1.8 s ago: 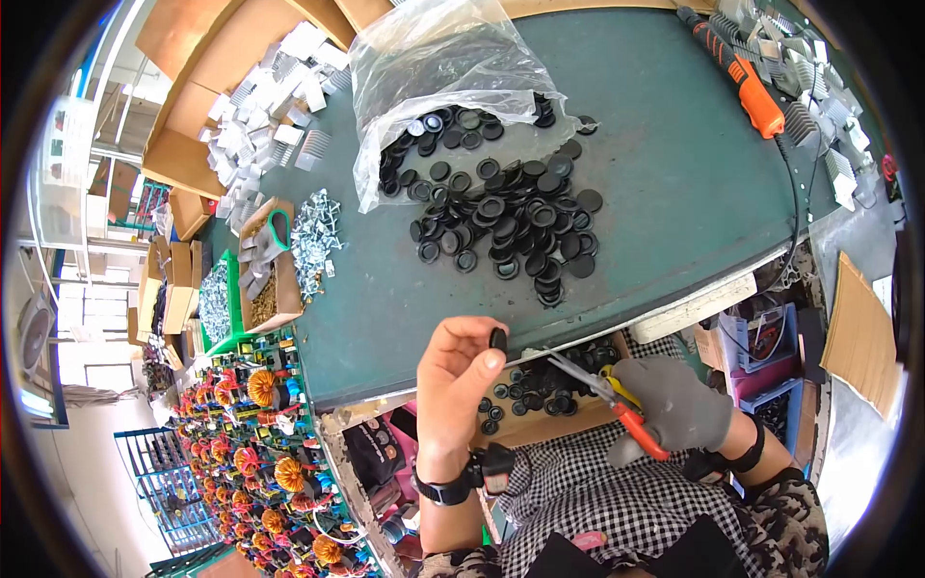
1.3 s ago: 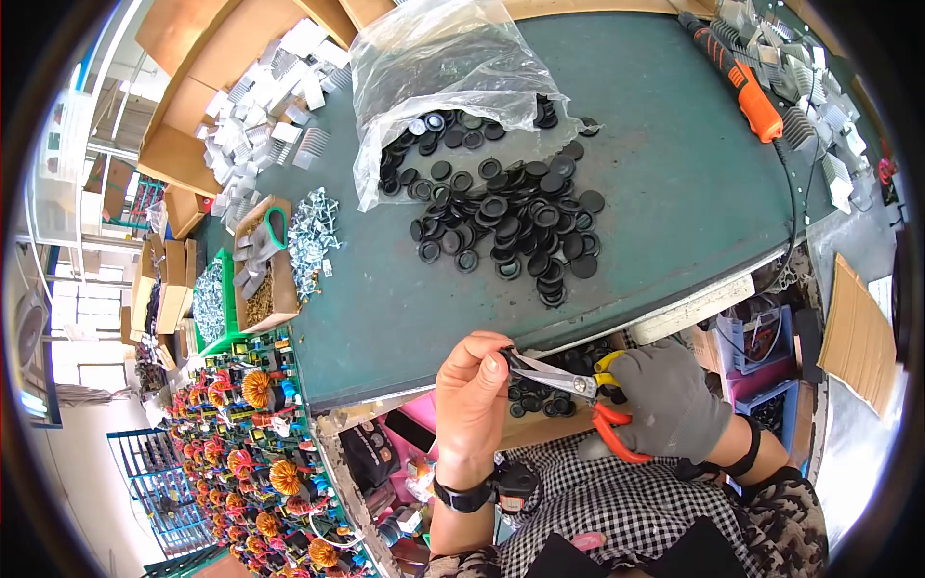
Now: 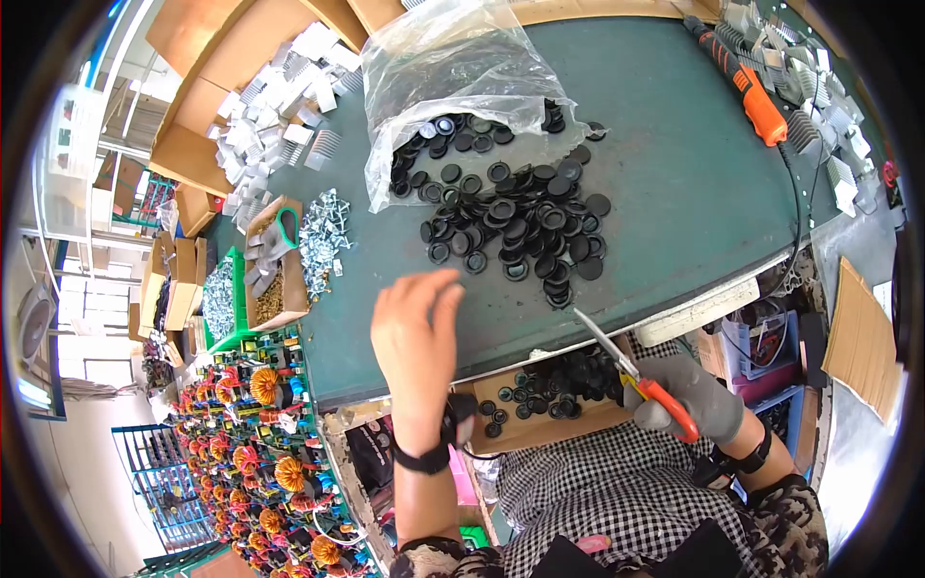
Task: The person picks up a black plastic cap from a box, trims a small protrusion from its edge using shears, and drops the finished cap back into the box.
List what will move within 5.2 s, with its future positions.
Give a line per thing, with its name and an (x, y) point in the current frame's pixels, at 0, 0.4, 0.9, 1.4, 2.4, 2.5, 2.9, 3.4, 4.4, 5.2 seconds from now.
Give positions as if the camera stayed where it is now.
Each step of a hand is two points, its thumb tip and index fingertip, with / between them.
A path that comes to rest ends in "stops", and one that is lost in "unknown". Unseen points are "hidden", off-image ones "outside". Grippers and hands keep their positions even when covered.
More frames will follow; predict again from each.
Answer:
shears with orange and yellow handles: (633, 377) (629, 375) (604, 394) (596, 390) (599, 408) (606, 409) (627, 390) (612, 397) (596, 398) (626, 389)
round black plastic cap: (438, 253) (479, 286) (514, 358) (517, 366) (518, 365) (506, 364) hidden hidden hidden hidden
round black plastic cap: (476, 262) (476, 262) (476, 262) (476, 262) (476, 262) (476, 262) (479, 264) (506, 345) (518, 371) hidden
left hand: (453, 295)/(446, 274) (476, 300)/(466, 297) (496, 370)/(515, 342) (505, 367)/(509, 364) (507, 367)/(513, 367) (504, 370)/(502, 361) (484, 284)/(474, 258) (508, 357)/(498, 338) (494, 374)/(512, 355) (543, 392)/(544, 363)
right hand: (629, 427)/(639, 405) (627, 435)/(640, 400) (604, 453)/(626, 387) (610, 431)/(631, 373) (603, 461)/(607, 421) (610, 460)/(615, 420) (627, 440)/(634, 420) (613, 466)/(627, 398) (603, 441)/(633, 394) (630, 435)/(632, 413)

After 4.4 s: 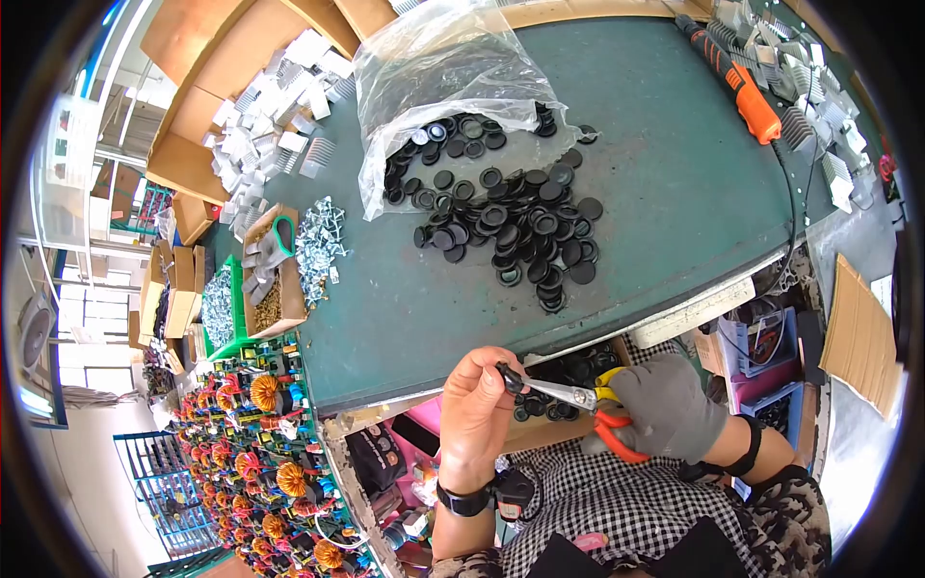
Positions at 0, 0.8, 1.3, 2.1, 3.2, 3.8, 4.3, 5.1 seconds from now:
shears with orange and yellow handles: (591, 400) (620, 391) (627, 381) (602, 395) (583, 391) (589, 405) (616, 392) (600, 387)
round black plastic cap: (454, 253) (454, 253) (451, 250) (482, 345) (506, 363) (513, 369) hidden hidden
round black plastic cap: hidden hidden hidden (430, 250) (430, 250) (430, 250) (430, 250) (444, 296)
left hand: (487, 379)/(505, 361) (538, 396)/(538, 367) (455, 265)/(445, 256) (492, 357)/(474, 343) (482, 359)/(499, 353) (496, 367)/(513, 358) (438, 278)/(431, 256) (445, 307)/(439, 283)
right hand: (598, 443)/(628, 396) (625, 437)/(627, 415) (633, 429)/(632, 417) (600, 464)/(621, 398) (587, 434)/(622, 387) (594, 448)/(608, 411) (615, 448)/(619, 412) (601, 441)/(616, 401)

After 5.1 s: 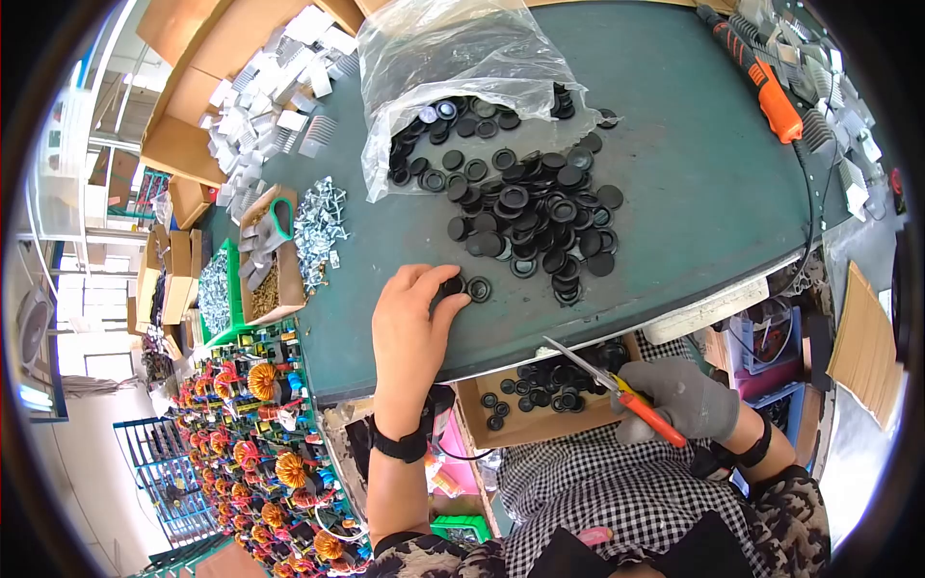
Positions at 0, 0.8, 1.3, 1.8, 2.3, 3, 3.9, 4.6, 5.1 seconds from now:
shears with orange and yellow handles: (614, 386) (591, 386) (598, 390) (633, 386) (625, 392) (603, 388) (610, 406) (645, 385) (608, 390)
round black plastic cap: (452, 285) (509, 355) (529, 359) (526, 360) hidden hidden hidden hidden hidden
round black plastic cap: (478, 289) (478, 289) (478, 289) (478, 289) (506, 325) (527, 361) (539, 367) hidden hidden
round black plastic cap: (458, 228) (458, 228) (458, 228) (458, 228) (458, 228) (458, 228) (458, 228) (459, 236) (501, 333)
left hand: (453, 296)/(448, 270) (492, 360)/(502, 346) (509, 361)/(521, 351) (527, 371)/(519, 352) (514, 333)/(495, 314) (515, 362)/(518, 346) (525, 367)/(539, 353) (455, 240)/(453, 220) (493, 340)/(498, 324)
right hand: (614, 442)/(629, 400) (598, 427)/(634, 383) (606, 425)/(626, 375) (631, 439)/(631, 411) (622, 462)/(643, 395) (605, 441)/(637, 384) (614, 462)/(614, 420) (647, 440)/(650, 418) (608, 466)/(629, 390)

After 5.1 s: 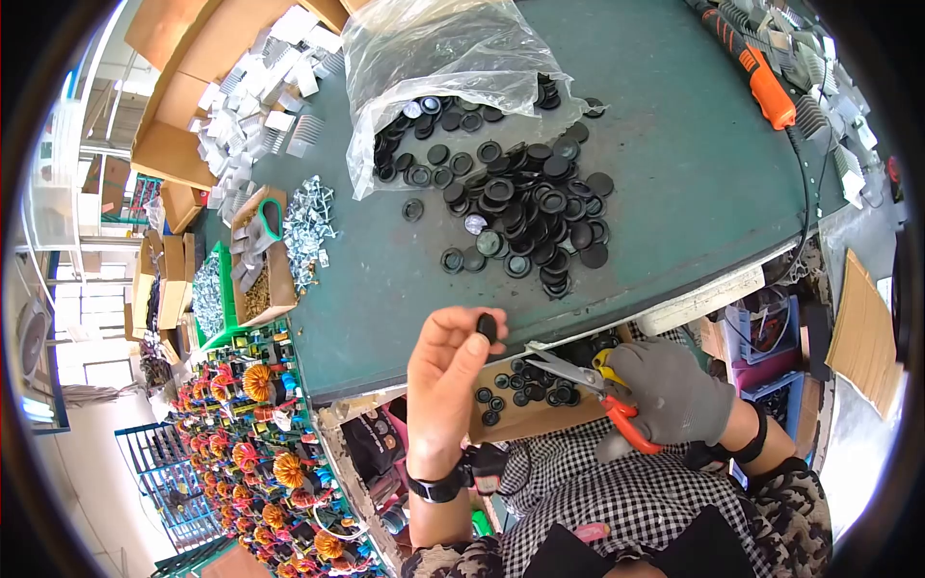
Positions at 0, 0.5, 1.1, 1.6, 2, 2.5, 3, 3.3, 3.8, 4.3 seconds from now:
shears with orange and yellow handles: (600, 384) (586, 378) (594, 385) (627, 369) (626, 381) (600, 375) (570, 359) (577, 380) (580, 378) (592, 392)
round black plastic cap: (487, 328) (502, 348) (528, 354) hidden hidden hidden hidden hidden hidden hidden
round black plastic cap: (452, 260) (452, 260) (452, 260) (452, 260) (454, 276) (482, 307) (468, 332) (477, 349) (495, 350) (520, 361)
round black plastic cap: (474, 259) (474, 259) (474, 259) (474, 259) (474, 259) (498, 293) (506, 294) stops
left hand: (480, 335)/(484, 319) (485, 346)/(501, 329) (510, 350)/(529, 334) (529, 372)/(523, 336) (456, 285)/(445, 261) (488, 312)/(474, 289) (472, 339)/(456, 320) (459, 353)/(476, 328) (479, 349)/(489, 337) (506, 360)/(517, 340)
right hand: (601, 461)/(622, 383) (590, 424)/(628, 371) (605, 421)/(622, 378) (630, 424)/(631, 399) (624, 432)/(640, 402) (604, 434)/(612, 395) (584, 392)/(581, 408) (578, 450)/(606, 374) (591, 420)/(624, 372) (600, 432)/(611, 386)

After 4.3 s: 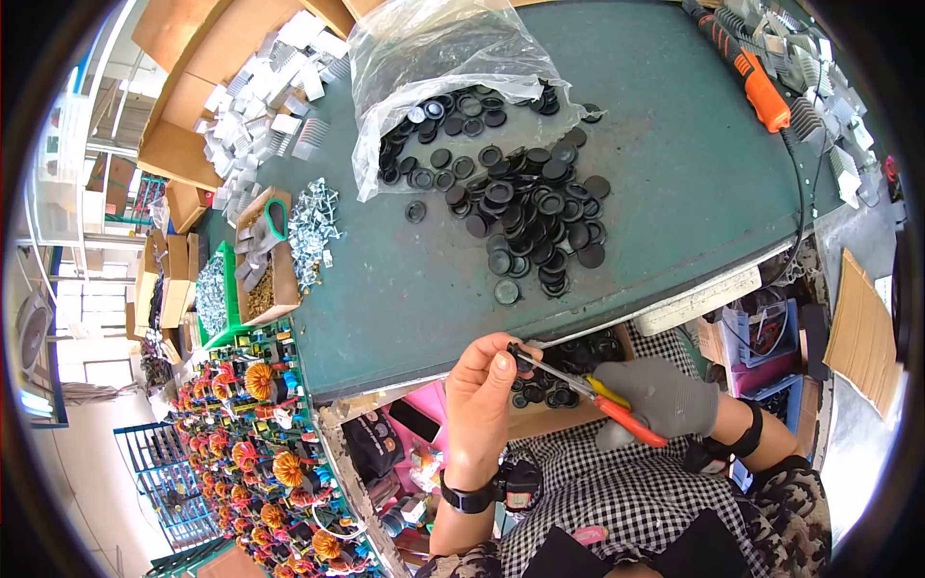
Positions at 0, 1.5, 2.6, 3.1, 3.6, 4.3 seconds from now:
shears with orange and yellow handles: (590, 390) (582, 382) (586, 380) (617, 379) (628, 372) (589, 369)
round black plastic cap: (506, 292) (502, 353) (510, 356) (517, 361) hidden hidden
round black plastic cap: (499, 262) (499, 262) (499, 262) (499, 262) (492, 274) (518, 332)
left hand: (505, 356)/(516, 338) (477, 359)/(494, 342) (484, 348)/(513, 349) (523, 368)/(516, 352) (489, 284)/(472, 263) (495, 341)/(502, 330)
right hand: (598, 429)/(609, 384) (589, 437)/(612, 372) (594, 424)/(616, 361) (628, 424)/(627, 412) (632, 418)/(642, 403) (594, 414)/(621, 356)

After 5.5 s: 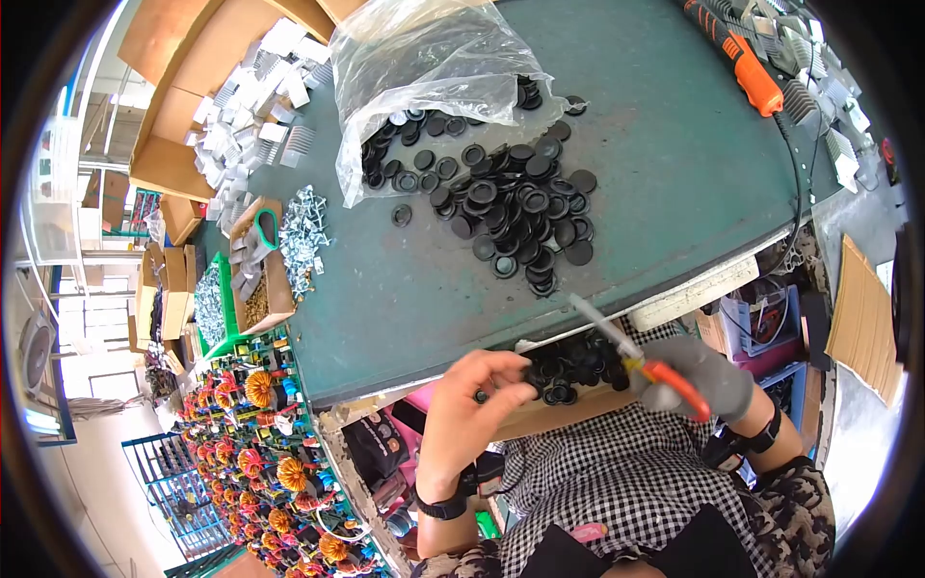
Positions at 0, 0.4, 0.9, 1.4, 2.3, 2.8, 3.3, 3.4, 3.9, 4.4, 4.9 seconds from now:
shears with orange and yellow handles: (639, 360) (629, 360) (585, 371) (581, 369) (586, 385) (630, 353) (637, 352) (634, 353) (633, 348) (591, 376) (585, 377)
round black plastic cap: (504, 266) (508, 262) (494, 331) (499, 342) (514, 349) hidden hidden hidden hidden hidden hidden
round black plastic cap: hidden hidden hidden hidden hidden (506, 251) (534, 256) (530, 261) (508, 284) (481, 338) (499, 355)
left hand: (526, 385)/(524, 363) (499, 272)/(494, 261) (471, 327)/(496, 307) (481, 337)/(491, 328) (502, 343)/(511, 333) (537, 351)/(536, 327) (531, 265)/(530, 241) (530, 272)/(532, 246) (507, 292)/(486, 291) (474, 350)/(479, 316) (482, 358)/(495, 346)
right hand: (635, 411)/(639, 395) (631, 412)/(641, 392) (590, 442)/(620, 366) (581, 428)/(620, 358) (598, 448)/(603, 399) (631, 403)/(635, 381) (646, 401)/(654, 390) (643, 403)/(648, 390) (631, 399)/(641, 381) (593, 439)/(620, 371) (598, 422)/(622, 362)

